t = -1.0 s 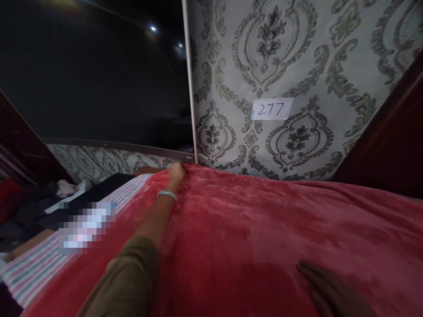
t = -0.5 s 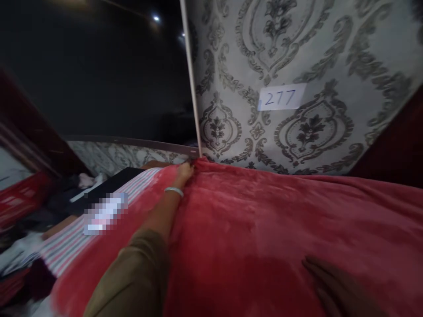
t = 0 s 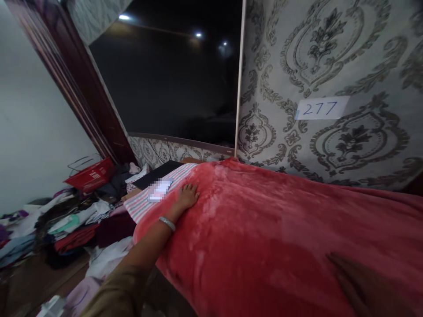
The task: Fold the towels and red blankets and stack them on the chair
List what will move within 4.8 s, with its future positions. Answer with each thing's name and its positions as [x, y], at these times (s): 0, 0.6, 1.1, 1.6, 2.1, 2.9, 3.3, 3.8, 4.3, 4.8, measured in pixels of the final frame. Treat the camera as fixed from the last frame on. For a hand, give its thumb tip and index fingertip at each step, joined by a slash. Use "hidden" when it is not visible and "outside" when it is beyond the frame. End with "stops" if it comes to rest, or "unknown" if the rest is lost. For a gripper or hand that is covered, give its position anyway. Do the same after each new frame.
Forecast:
red plush blanket: [304, 238] [302, 243] [328, 268] [364, 312] [355, 306] [354, 287] [350, 274] [354, 257] [354, 276] [362, 287]
left hand: [198, 192]/[197, 186] [146, 224]/[148, 217] [131, 219]/[132, 225] [165, 208]/[165, 197] [233, 227]/[235, 212] [269, 214]/[266, 202] [293, 222]/[289, 207] [283, 221]/[281, 206] [292, 226]/[289, 210] [305, 237]/[295, 216]
right hand: [343, 279]/[329, 260] [334, 269]/[324, 254] outside outside outside/[411, 301] outside outside outside outside [375, 265]/[364, 242]

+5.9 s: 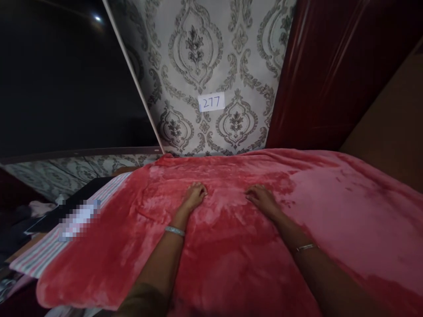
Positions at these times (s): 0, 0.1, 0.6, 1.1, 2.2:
left hand: [205, 193]/[206, 195] [204, 191]/[206, 193] [204, 185]/[205, 190] [209, 194]/[207, 198] [183, 187]/[180, 188]
right hand: [247, 197]/[245, 196] [248, 194]/[246, 197] [243, 194]/[237, 191] [251, 197]/[245, 198] [259, 188]/[253, 187]

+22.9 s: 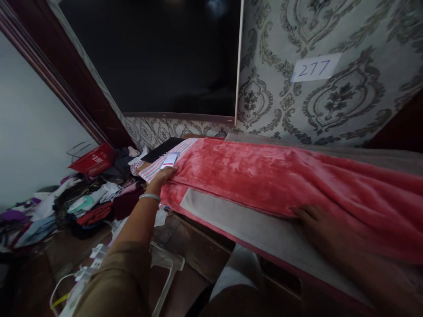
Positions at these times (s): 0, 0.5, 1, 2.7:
red plush blanket: [297, 185] [295, 190] [322, 201] [358, 194]
left hand: [182, 166]/[177, 170] [170, 174]/[168, 174] [174, 162]/[172, 159] [276, 213]/[294, 212]
right hand: [306, 218]/[291, 211] [300, 232]/[284, 223] [290, 234]/[273, 223] unknown

